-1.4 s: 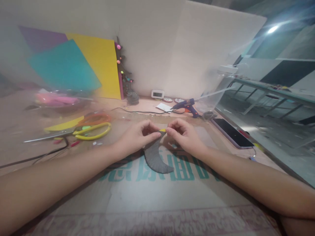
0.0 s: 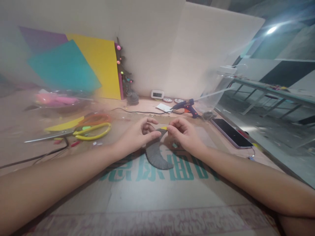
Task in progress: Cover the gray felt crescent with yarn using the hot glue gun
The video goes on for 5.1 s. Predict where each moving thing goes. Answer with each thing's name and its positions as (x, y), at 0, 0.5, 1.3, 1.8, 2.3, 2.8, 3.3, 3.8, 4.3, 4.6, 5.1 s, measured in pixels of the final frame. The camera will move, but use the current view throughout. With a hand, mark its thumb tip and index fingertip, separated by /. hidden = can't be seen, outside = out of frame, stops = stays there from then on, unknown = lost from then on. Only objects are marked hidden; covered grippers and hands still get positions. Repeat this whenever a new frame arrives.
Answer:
gray yarn-wrapped crescent with yellow tip: (155, 153) (154, 152) (149, 148) (158, 128) (154, 120) (155, 118) (155, 119) (155, 119) (158, 118) (159, 116) (160, 114)
left hand: (161, 133)/(157, 126) (159, 132)/(161, 128) (158, 129)/(153, 126) (156, 122)/(157, 136) (152, 119)/(150, 129) (154, 120)/(151, 130) (154, 121)/(151, 130) (154, 121)/(152, 130) (159, 127)/(156, 136) (160, 133)/(158, 138) (160, 129)/(157, 127)
right hand: (167, 126)/(171, 130) (167, 126)/(172, 130) (168, 129)/(171, 131) (172, 136)/(166, 139) (161, 141)/(163, 133) (164, 134)/(163, 138) (165, 134)/(165, 139) (168, 130)/(161, 134) (163, 135)/(165, 140) (164, 134)/(165, 139) (163, 138)/(164, 141)

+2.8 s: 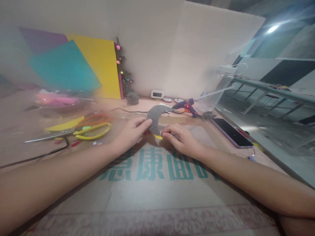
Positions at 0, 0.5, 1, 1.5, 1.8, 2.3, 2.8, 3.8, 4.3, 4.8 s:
gray yarn-wrapped crescent with yellow tip: (155, 118) (155, 119) (155, 119) (158, 117) (159, 116) (160, 114) (144, 119) (144, 114) (145, 115) (143, 113)
left hand: (154, 120)/(151, 130) (153, 121)/(151, 130) (154, 121)/(152, 130) (159, 127)/(156, 136) (160, 133)/(157, 138) (159, 129)/(157, 126) (158, 127)/(152, 138) (153, 121)/(150, 134) (155, 123)/(150, 135) (152, 121)/(149, 131)
right hand: (164, 134)/(163, 138) (164, 134)/(165, 139) (167, 130)/(161, 134) (163, 135)/(165, 140) (163, 134)/(165, 139) (163, 138)/(164, 140) (157, 145)/(162, 141) (193, 107)/(196, 103) (192, 109)/(192, 105) (179, 108)/(178, 109)

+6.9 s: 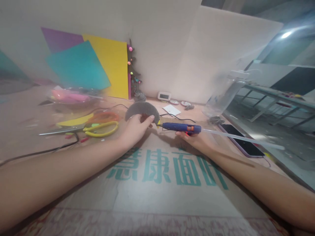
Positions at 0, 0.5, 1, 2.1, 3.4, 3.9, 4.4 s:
gray yarn-wrapped crescent with yellow tip: (144, 109) (144, 109) (144, 109) (144, 110) (148, 113) stops
blue hot glue gun: (182, 128) (181, 129) (182, 127) (185, 124) (194, 108) stops
left hand: (154, 116)/(152, 122) (154, 116)/(152, 122) (154, 116)/(152, 122) (155, 117)/(153, 124) (158, 121)/(156, 126) stops
right hand: (175, 131)/(179, 134) (175, 132)/(179, 134) (176, 130)/(181, 133) (177, 126)/(181, 128) (199, 116)/(197, 111) (210, 107)/(212, 112) (168, 136)/(166, 128)

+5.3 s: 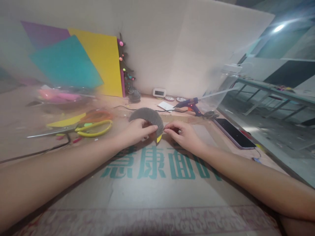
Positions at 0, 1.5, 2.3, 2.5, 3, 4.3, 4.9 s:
gray yarn-wrapped crescent with yellow tip: (150, 116) (157, 114) (158, 114) (158, 114) (156, 114) (153, 111) (154, 112)
left hand: (157, 127)/(154, 134) (161, 140)/(166, 121) (162, 140)/(166, 124) (165, 138)/(166, 122) (157, 125)/(159, 119) (154, 123)/(155, 117) (154, 124)/(156, 118)
right hand: (166, 130)/(164, 132) (166, 128)/(170, 135) (163, 131)/(170, 139) (164, 130)/(170, 138) (164, 130)/(166, 138) (170, 128)/(165, 120) (162, 133)/(162, 132)

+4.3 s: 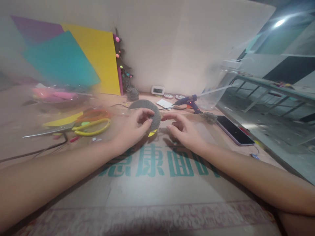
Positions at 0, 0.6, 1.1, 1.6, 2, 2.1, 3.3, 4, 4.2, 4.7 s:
gray yarn-wrapped crescent with yellow tip: (151, 109) (152, 110) (155, 112) (154, 112) (154, 112) (155, 112) (157, 111) stops
left hand: (152, 121)/(153, 115) (153, 121)/(155, 116) (156, 127)/(159, 126) (154, 126)/(157, 124) (155, 125)/(157, 125) (155, 126)/(157, 125) (158, 134)/(162, 127) (160, 136)/(162, 132) (161, 137)/(161, 132) (159, 127)/(160, 120)
right hand: (168, 126)/(163, 118) (161, 131)/(160, 130) (162, 129)/(165, 134) (159, 137)/(161, 138) (160, 134)/(161, 137) (161, 133)/(164, 138) (160, 134)/(163, 138) (161, 132)/(167, 137) (161, 132)/(167, 138) (162, 130)/(168, 136)

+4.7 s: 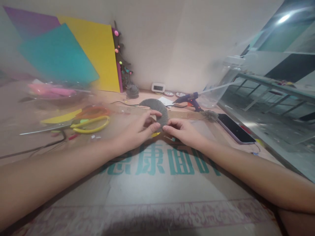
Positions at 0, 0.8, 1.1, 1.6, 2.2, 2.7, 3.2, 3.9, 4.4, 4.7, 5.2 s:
gray yarn-wrapped crescent with yellow tip: (159, 109) (162, 110) (162, 110) (161, 108) (159, 109) (159, 110) (155, 111) (152, 110) (148, 109) (145, 106) (149, 111)
left hand: (159, 125)/(161, 118) (154, 119)/(156, 118) (154, 117)/(153, 125) (158, 131)/(159, 123) (159, 128)/(159, 123) (158, 126)/(156, 123) (159, 128)/(157, 124) (159, 122)/(153, 127) (157, 118)/(148, 127) (153, 116)/(149, 124) (157, 120)/(151, 130)
right hand: (162, 128)/(168, 134) (164, 123)/(169, 130) (164, 124)/(169, 131) (163, 126)/(168, 132) (163, 127)/(168, 134) (163, 125)/(167, 132) (161, 130)/(165, 135) (161, 130)/(160, 131) (169, 118)/(168, 125) (161, 130)/(161, 134) (163, 128)/(165, 133)

